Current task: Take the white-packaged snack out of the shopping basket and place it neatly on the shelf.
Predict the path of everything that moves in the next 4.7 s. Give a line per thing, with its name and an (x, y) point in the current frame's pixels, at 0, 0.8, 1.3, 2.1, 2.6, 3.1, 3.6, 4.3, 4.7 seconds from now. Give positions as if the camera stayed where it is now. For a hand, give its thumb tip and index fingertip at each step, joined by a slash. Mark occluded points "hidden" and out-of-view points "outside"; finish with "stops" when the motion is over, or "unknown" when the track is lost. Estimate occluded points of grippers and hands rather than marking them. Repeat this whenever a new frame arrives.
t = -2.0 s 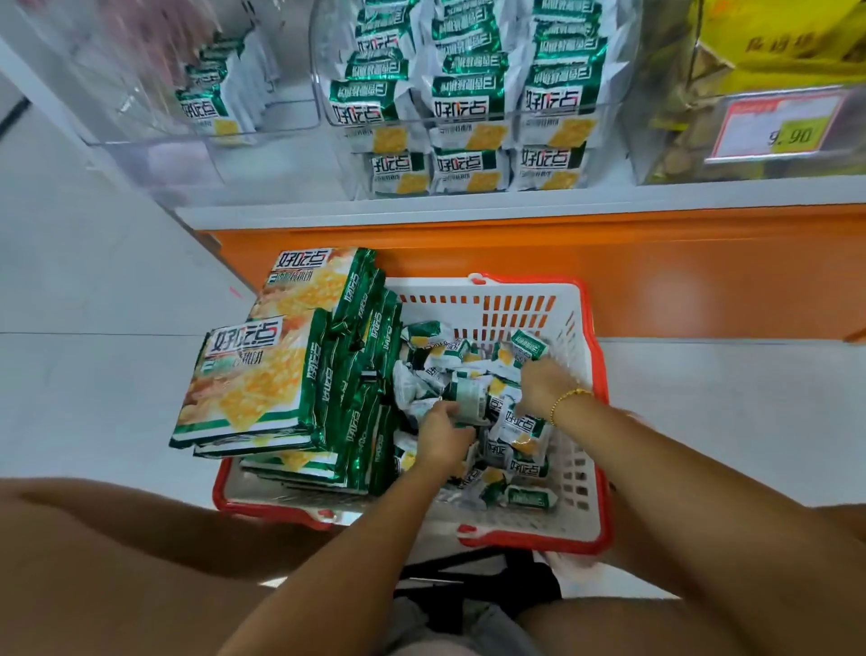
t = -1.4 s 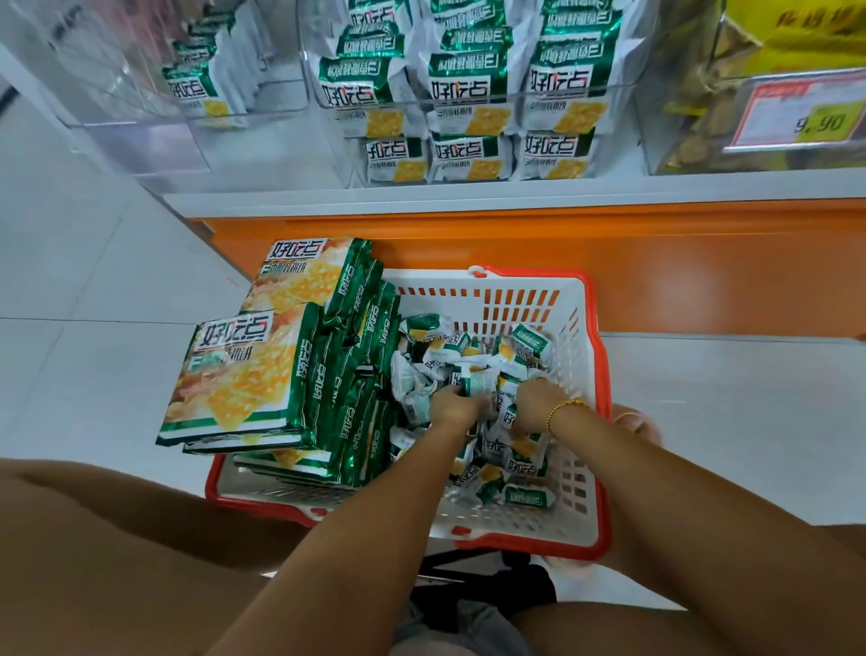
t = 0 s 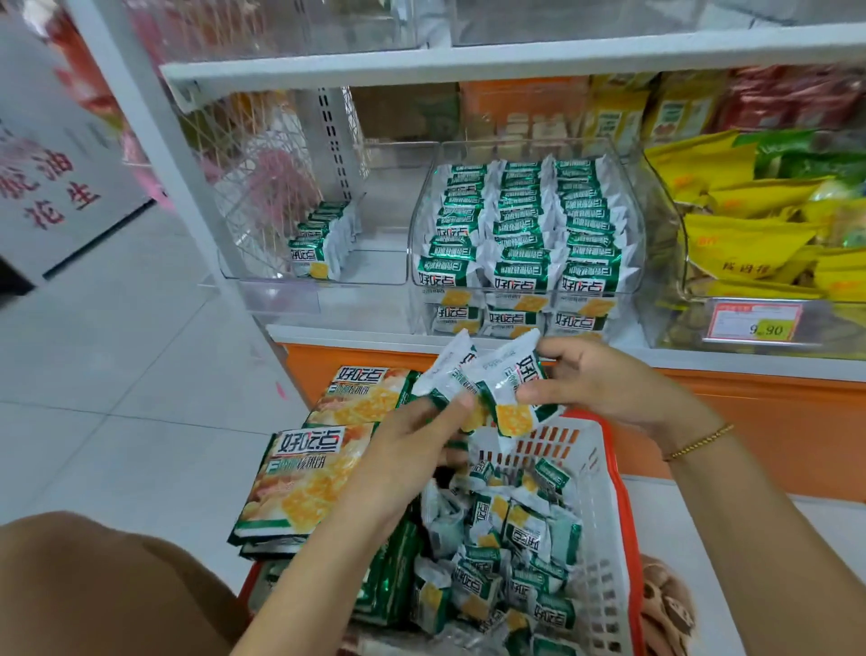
small white-green snack packet: (511, 385) (337, 296) (262, 212) (292, 272) stops
small white-green snack packet: (449, 377) (298, 289) (288, 241) (295, 259) stops
small white-green snack packet: hidden hidden hidden hidden hidden hidden hidden (487, 573) (501, 542)
small white-green snack packet: hidden hidden hidden hidden hidden hidden hidden (527, 515) (529, 492)
left hand: (475, 388)/(458, 430) (337, 294)/(364, 297) (237, 218)/(260, 239) (270, 297)/(262, 275) (312, 303)/(285, 320) (503, 541)/(503, 533) (486, 591)/(497, 570) (482, 576)/(486, 556) (501, 525)/(502, 529)
right hand: (517, 396)/(497, 372) (329, 285)/(346, 263) (244, 227)/(276, 224) (282, 283)/(304, 239) (349, 316)/(370, 313) (534, 539)/(550, 529) (561, 532)/(556, 522) (534, 535)/(540, 526) (542, 515)/(547, 523)

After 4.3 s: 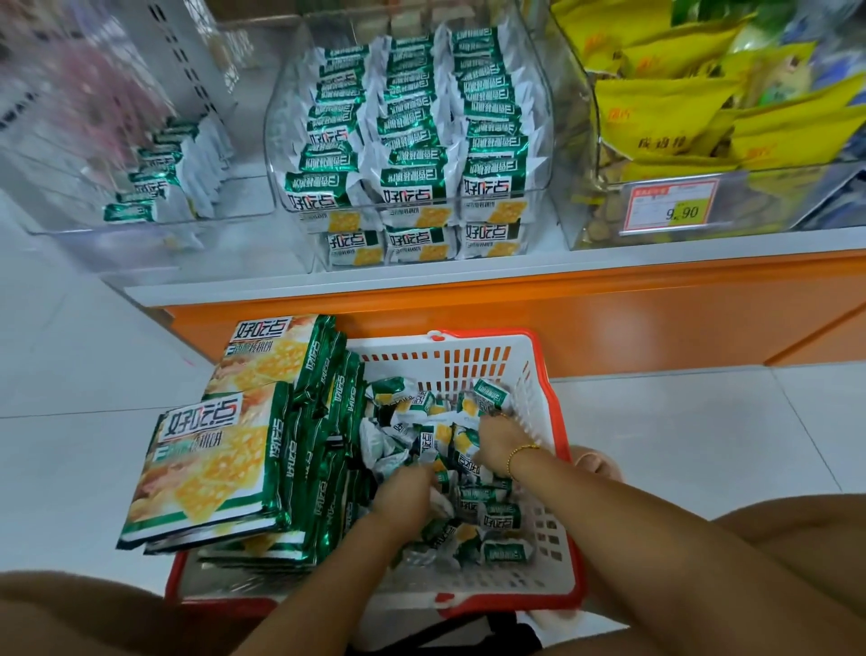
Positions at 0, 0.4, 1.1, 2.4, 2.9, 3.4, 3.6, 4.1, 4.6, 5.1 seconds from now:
small white-green snack packet: (436, 498) (441, 470) (420, 415) (135, 295) (76, 200) (131, 212) (124, 188) (141, 205) (136, 198) (136, 198)
small white-green snack packet: (470, 436) (468, 416) (458, 368) (93, 240) (6, 140) (102, 171) (121, 206) (137, 223) stops
left hand: (430, 503)/(433, 483) (438, 456)/(441, 459) (403, 402)/(420, 399) (115, 277)/(127, 232) outside (45, 242)/(50, 214) (62, 241)/(51, 208) stops
right hand: (478, 453)/(484, 443) (482, 434)/(487, 441) (456, 348)/(439, 347) (6, 249)/(29, 197) outside/(46, 178) (97, 184)/(112, 194) (110, 226)/(141, 196) (105, 206)/(140, 207) (129, 232)/(161, 233) (149, 238)/(170, 230)

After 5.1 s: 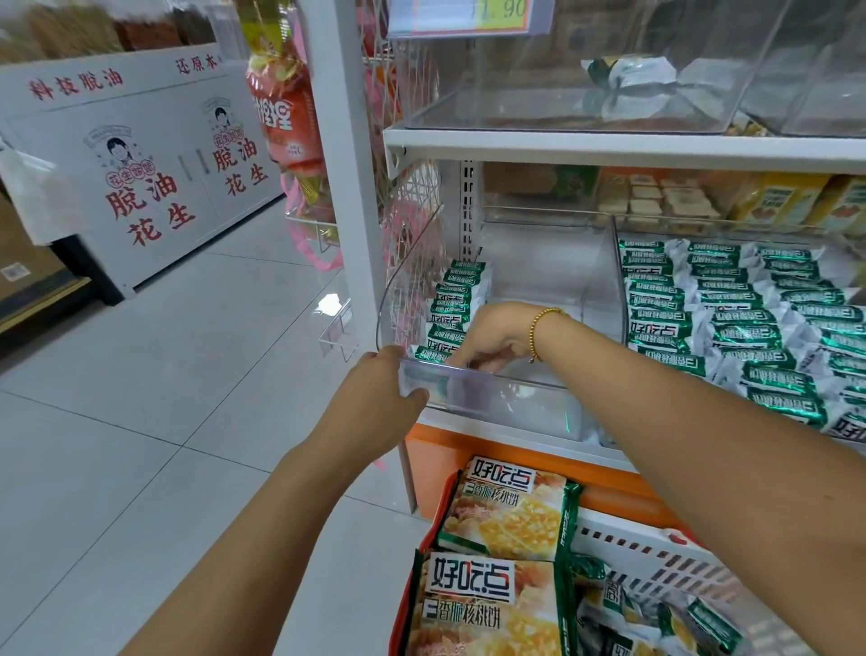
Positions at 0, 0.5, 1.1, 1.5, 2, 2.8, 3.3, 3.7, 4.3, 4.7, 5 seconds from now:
small white-green snack packet: hidden hidden hidden hidden hidden hidden hidden outside (689, 613) (692, 567) (673, 462)
small white-green snack packet: hidden hidden hidden hidden hidden hidden outside outside (766, 574) (765, 537) (764, 454)
left hand: (424, 377)/(410, 341) (424, 381)/(408, 343) (654, 528)/(600, 541) outside outside outside outside outside outside (752, 632)/(714, 612) (712, 508)/(696, 490)
right hand: (446, 370)/(456, 363) (439, 334)/(459, 335) (625, 488)/(653, 500) outside outside outside outside outside outside/(745, 583) (800, 606)/(733, 533) (830, 496)/(720, 445)

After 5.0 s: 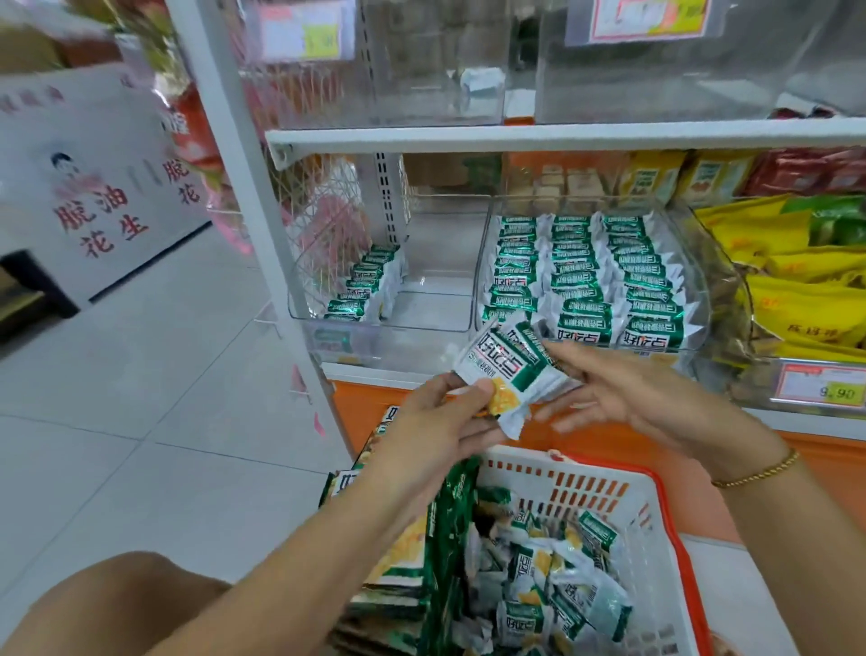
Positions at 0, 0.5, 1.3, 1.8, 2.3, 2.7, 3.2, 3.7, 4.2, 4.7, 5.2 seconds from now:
small white-green snack packet: (498, 369) (404, 277) (434, 277) (420, 273) stops
small white-green snack packet: (532, 345) (406, 247) (415, 246) (420, 248) stops
small white-green snack packet: hidden hidden hidden hidden (494, 495) (494, 495) (494, 495) (490, 497) (500, 498) (520, 458) (465, 400)
small white-green snack packet: hidden hidden hidden hidden hidden hidden hidden hidden hidden (552, 509) (554, 444)
left hand: (491, 381)/(497, 379) (376, 297)/(386, 281) (341, 315)/(356, 308) (347, 314)/(355, 316) (461, 428)/(440, 439) (433, 457)/(431, 439) (442, 450)/(436, 460) (438, 452)/(433, 457) (435, 446)/(433, 449) (494, 484)/(517, 418) (478, 403)/(431, 417)
right hand: (546, 357)/(518, 348) (379, 282)/(396, 279) (415, 279)/(431, 256) (403, 244)/(408, 241) (510, 413)/(535, 425) (538, 526)/(547, 513) (520, 537)/(505, 488) (532, 535)/(501, 490) (527, 527)/(512, 482) (536, 505)/(534, 446) (537, 432)/(520, 400)

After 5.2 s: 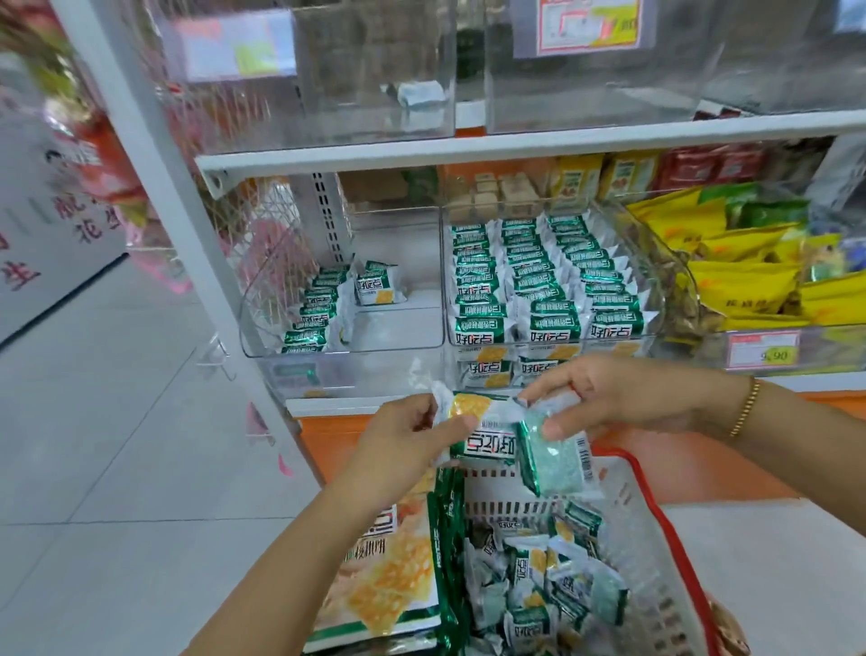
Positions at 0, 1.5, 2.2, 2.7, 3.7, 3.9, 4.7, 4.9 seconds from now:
small white-green snack packet: (480, 425) (453, 472) (424, 428) (395, 389) (368, 294) stops
small white-green snack packet: (556, 449) (503, 432) (457, 392) (407, 356) (365, 283) (370, 307) stops
left hand: (471, 420)/(427, 443) (461, 424)/(484, 440) (444, 405)/(445, 397) (400, 365)/(409, 377) (321, 346)/(320, 339) (317, 344)/(318, 332) (320, 341)/(317, 322) (363, 344)/(344, 365)
right hand: (540, 440)/(512, 410) (535, 437)/(501, 429) (450, 394)/(436, 394) (388, 343)/(413, 362) (357, 295)/(365, 287) (362, 311)/(371, 296) (367, 300)/(387, 288) (367, 286)/(380, 290)

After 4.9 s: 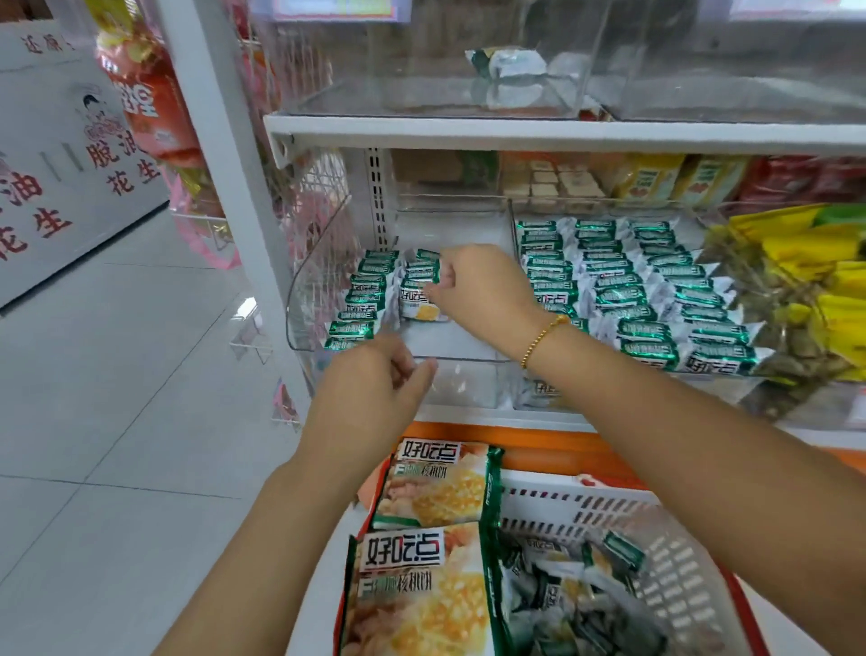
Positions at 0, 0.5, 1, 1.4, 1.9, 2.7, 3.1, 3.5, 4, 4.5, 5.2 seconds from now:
small white-green snack packet: hidden hidden (597, 580) (605, 587) (616, 595) (661, 591) (526, 470) (445, 348) (429, 307) (414, 311) (428, 314)
small white-green snack packet: (621, 551) (621, 551) (621, 551) (611, 547) (646, 536) (680, 543) (555, 422) (422, 317) (438, 326) (418, 328) (429, 335)
left hand: (433, 354)/(412, 379) (624, 614)/(605, 617) (593, 582)/(582, 592) (603, 548)/(591, 552) (611, 602)/(617, 609) (693, 588)/(669, 554) (568, 433)/(576, 438) (409, 328)/(422, 330) (374, 358)/(377, 345) (372, 363)/(383, 341) (443, 380)/(429, 391)
right hand: (435, 284)/(449, 290) (626, 531)/(632, 530) (641, 569)/(636, 559) (637, 556)/(629, 549) (658, 544)/(668, 542) (716, 562)/(685, 536) (567, 444)/(548, 441) (414, 331)/(412, 335) (434, 328)/(447, 310) (416, 336)/(424, 286) (447, 315)/(471, 315)

